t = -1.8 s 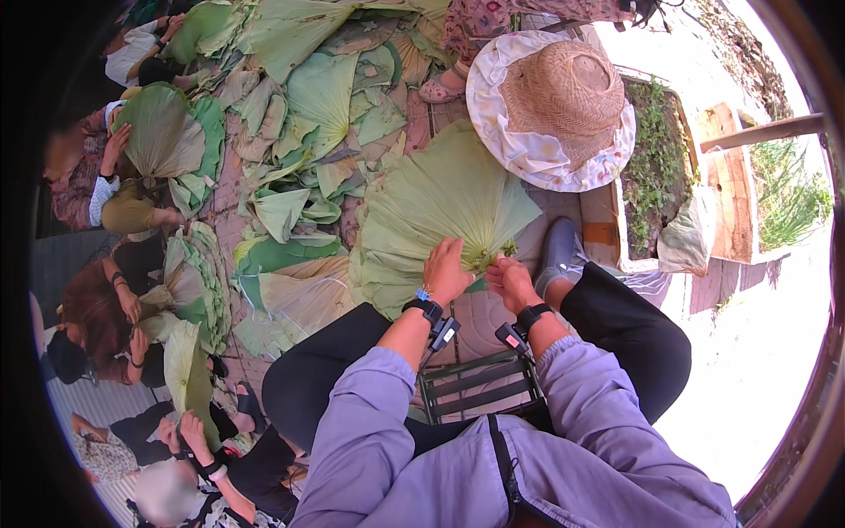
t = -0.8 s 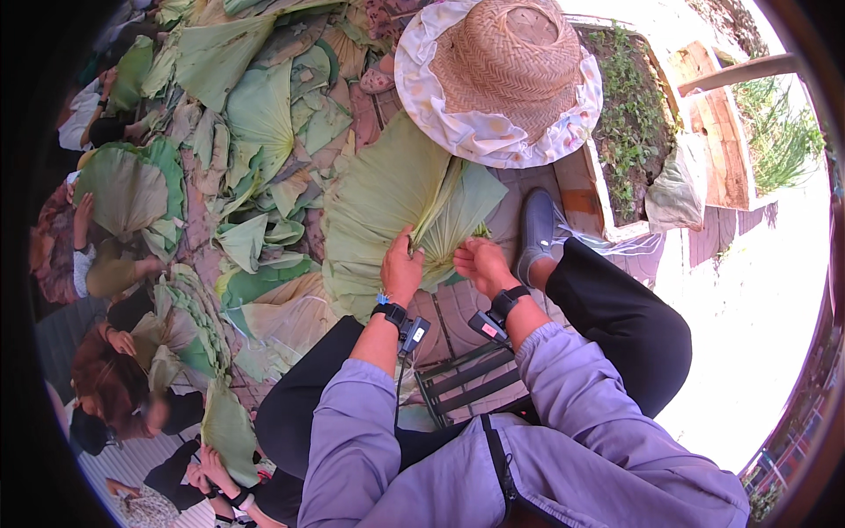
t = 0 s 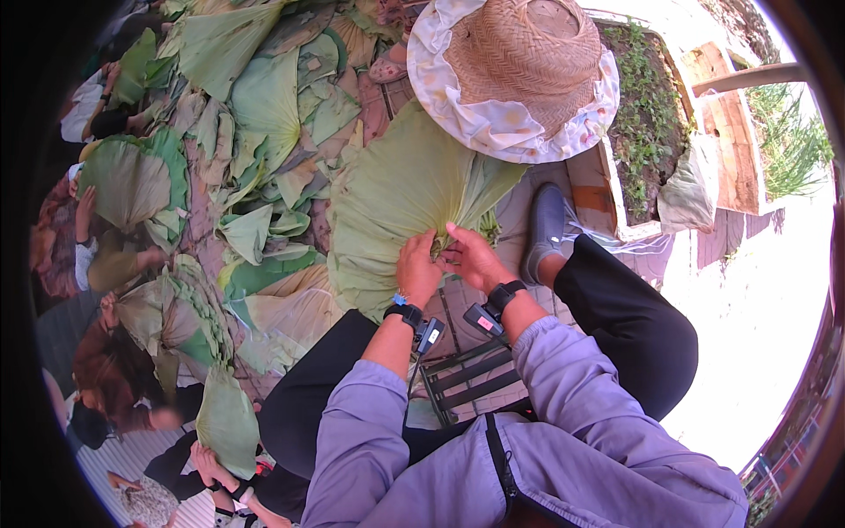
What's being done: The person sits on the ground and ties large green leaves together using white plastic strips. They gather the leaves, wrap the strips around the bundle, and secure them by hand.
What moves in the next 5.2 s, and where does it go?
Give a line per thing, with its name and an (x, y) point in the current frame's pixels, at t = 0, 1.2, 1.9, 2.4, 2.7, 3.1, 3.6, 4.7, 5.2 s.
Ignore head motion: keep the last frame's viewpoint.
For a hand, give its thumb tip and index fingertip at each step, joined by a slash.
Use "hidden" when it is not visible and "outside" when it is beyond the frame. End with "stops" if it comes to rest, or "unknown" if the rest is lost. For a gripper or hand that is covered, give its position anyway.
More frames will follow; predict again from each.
fan-shaped bundle of green lotus leaves: (409, 194) (411, 203) (417, 207) (415, 209) (411, 210) (414, 212) (416, 218) (418, 218) (416, 209)
white plastic strip: hidden hidden hidden hidden hidden hidden hidden (640, 269) (698, 317)
left hand: (440, 260)/(431, 230) (415, 263)/(435, 258) (426, 256)/(427, 254) (417, 253)/(417, 250) (411, 263)/(411, 260) (410, 268)/(409, 264) (412, 271)/(413, 267) (414, 268)/(414, 264) (409, 257)/(415, 258)
right hand: (450, 227)/(444, 237) (456, 233)/(448, 237) (448, 257)/(454, 256) (795, 302)/(790, 281) (694, 270)/(691, 270) (628, 267)/(626, 267) (616, 249)/(613, 247) (656, 278)/(654, 278) (704, 328)/(707, 326)

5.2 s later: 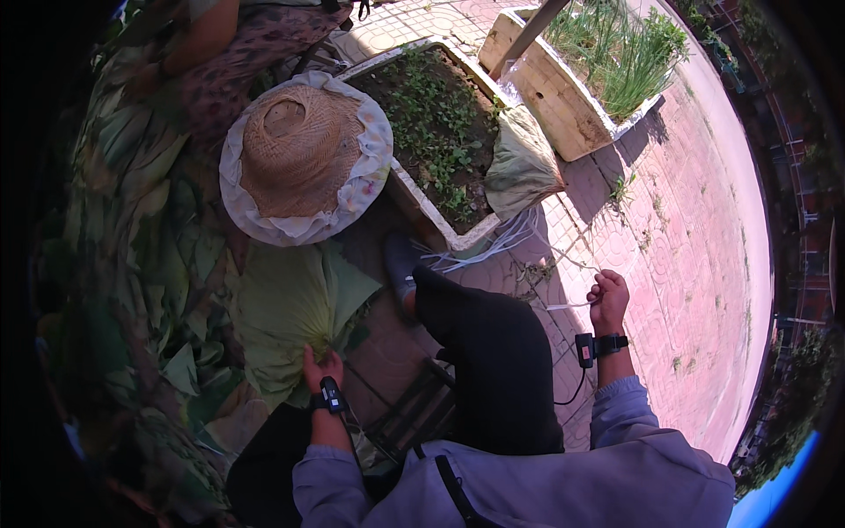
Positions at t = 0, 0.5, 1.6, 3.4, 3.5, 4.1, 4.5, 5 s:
fan-shaped bundle of green lotus leaves: (296, 304) (284, 304) (147, 329) (308, 315) (307, 315) (311, 318) (304, 315) (301, 316)
white plastic strip: (590, 269) (604, 233) (277, 336) (385, 366) (383, 366) (379, 360) (365, 354) (357, 343)
left hand: (306, 345)/(314, 344) (282, 337)/(286, 336) (148, 363)/(151, 356) (347, 341)/(350, 340) (348, 341)/(351, 340) (355, 349)/(361, 347) (369, 350)/(363, 341) (352, 343)/(357, 339)
right hand: (601, 275)/(605, 271) (637, 257)/(633, 244) (275, 345)/(262, 341) (367, 358)/(366, 360) (368, 358)/(367, 360) (369, 358)/(371, 362) (359, 342)/(361, 356) (334, 316)/(342, 320)

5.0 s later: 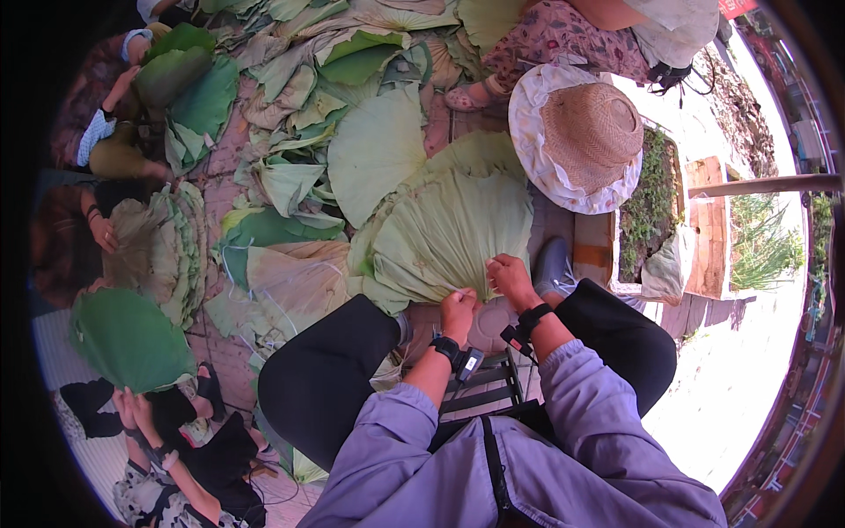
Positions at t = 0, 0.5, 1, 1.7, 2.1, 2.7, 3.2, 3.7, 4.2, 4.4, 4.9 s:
white plastic strip: (481, 296) (463, 294) (453, 282) (460, 276) (485, 288) (478, 295) (493, 284) (504, 294) stops
left hand: (473, 292)/(476, 292) (463, 294)/(467, 294) (473, 292)/(477, 294) (472, 292)/(476, 297) (451, 284)/(446, 286) (460, 288)/(458, 296) (462, 270)/(460, 271) (471, 285)/(472, 283) (473, 291)/(472, 287) (469, 291)/(468, 294) (504, 310)/(507, 292)
right hand: (488, 261)/(487, 269) (460, 208)/(465, 191) (481, 215)/(488, 212) (463, 283)/(461, 291) (489, 258)/(482, 262) (486, 283)/(486, 291) (508, 261)/(501, 266) (521, 263)/(512, 266) (517, 276)/(507, 278) (526, 271)/(515, 273) (504, 277)/(497, 281)

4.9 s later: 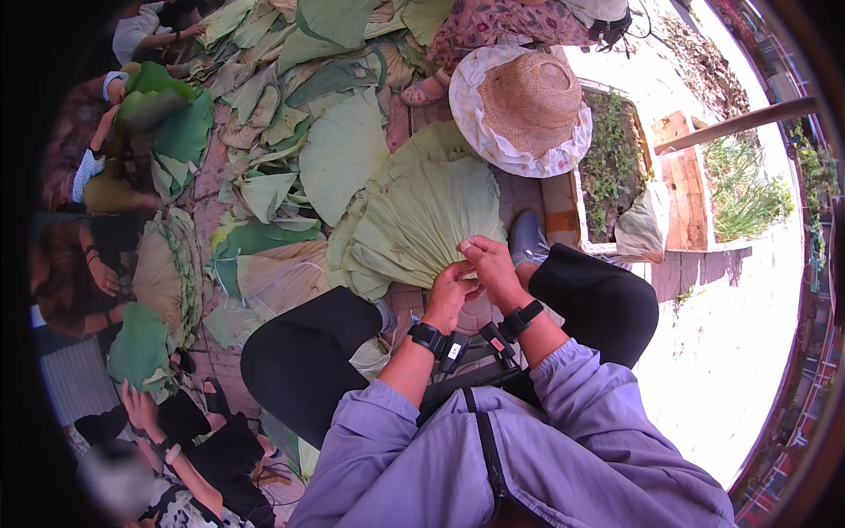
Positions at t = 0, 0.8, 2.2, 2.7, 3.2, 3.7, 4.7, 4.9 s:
white plastic strip: (467, 268) (454, 290) (393, 284) (354, 300) (385, 286) (396, 290) (436, 254) (436, 249)
left hand: (473, 281)/(475, 264) (465, 286)/(471, 288) (379, 310)/(396, 303) (287, 306)/(299, 293) (308, 287)/(321, 272) (364, 273)/(373, 265) (381, 270)/(384, 269) (381, 269)/(382, 271)
right hand: (465, 246)/(460, 252) (449, 279)/(448, 287) (478, 321)/(472, 324) (466, 316)/(464, 322) (498, 310)/(495, 301) (580, 301)/(574, 290) (599, 284)/(597, 284) (589, 278)/(588, 276)

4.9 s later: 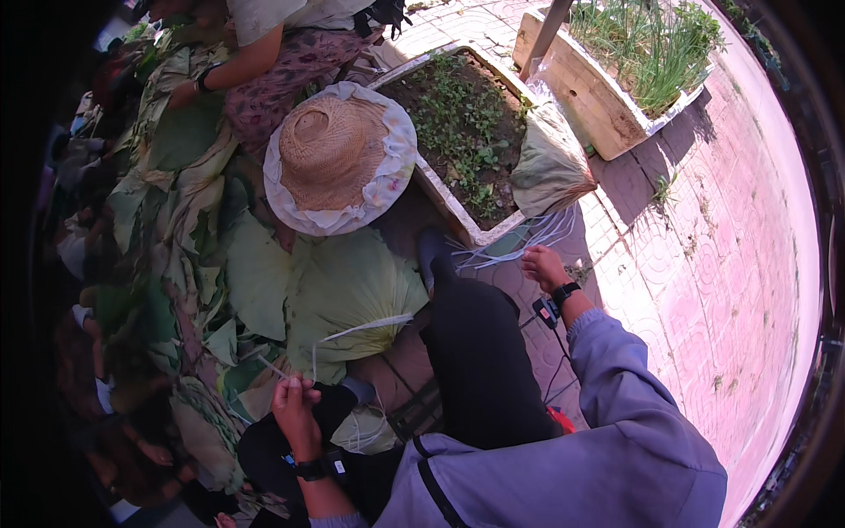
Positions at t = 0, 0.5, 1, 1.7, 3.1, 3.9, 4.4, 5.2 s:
white plastic strip: (330, 337) (333, 330) (334, 314) (333, 319) (273, 412) (322, 395) (342, 390) (324, 392)
white plastic strip: hidden hidden hidden (524, 261) (286, 395) (300, 370) (332, 369) (324, 386)
left hand: (292, 380)/(297, 378) (304, 375)/(309, 375) (311, 373)/(315, 373) (307, 373)/(312, 373) (295, 425)/(306, 424) (346, 421)/(360, 422) (339, 401)/(352, 397) (314, 394)/(320, 382)
right hand: (526, 253)/(525, 251) (525, 232)/(519, 237) (526, 233)/(518, 234) (562, 260)/(562, 261) (337, 391)/(341, 379) (336, 397)/(330, 396) (344, 376)/(341, 376) (339, 402)/(343, 403)

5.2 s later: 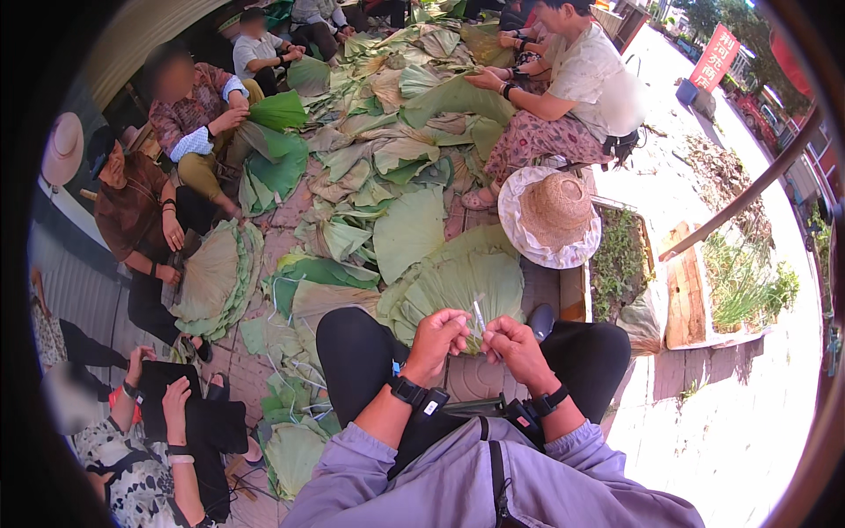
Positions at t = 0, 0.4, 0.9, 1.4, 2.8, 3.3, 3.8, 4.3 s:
white plastic strip: (475, 323) (474, 329) (472, 333) (473, 321) (485, 325) (489, 334) (482, 324) (485, 335)
white plastic strip: (481, 319) (486, 348) (481, 334) (506, 286) (490, 344) (486, 296) (478, 273) (516, 278)
left hand: (462, 319)/(469, 318) (469, 328)/(476, 327) (472, 328)/(476, 325) (475, 337)/(476, 332) (483, 338)/(487, 332) (484, 337)/(489, 333) (481, 333)/(482, 313) (480, 334)/(482, 329)
right hand: (488, 335)/(487, 338) (485, 332)/(486, 336) (485, 331)/(484, 335) (492, 328)/(489, 335) (495, 327)/(494, 329) (500, 322)/(498, 326) (492, 333)/(491, 335) (489, 338)/(489, 340)

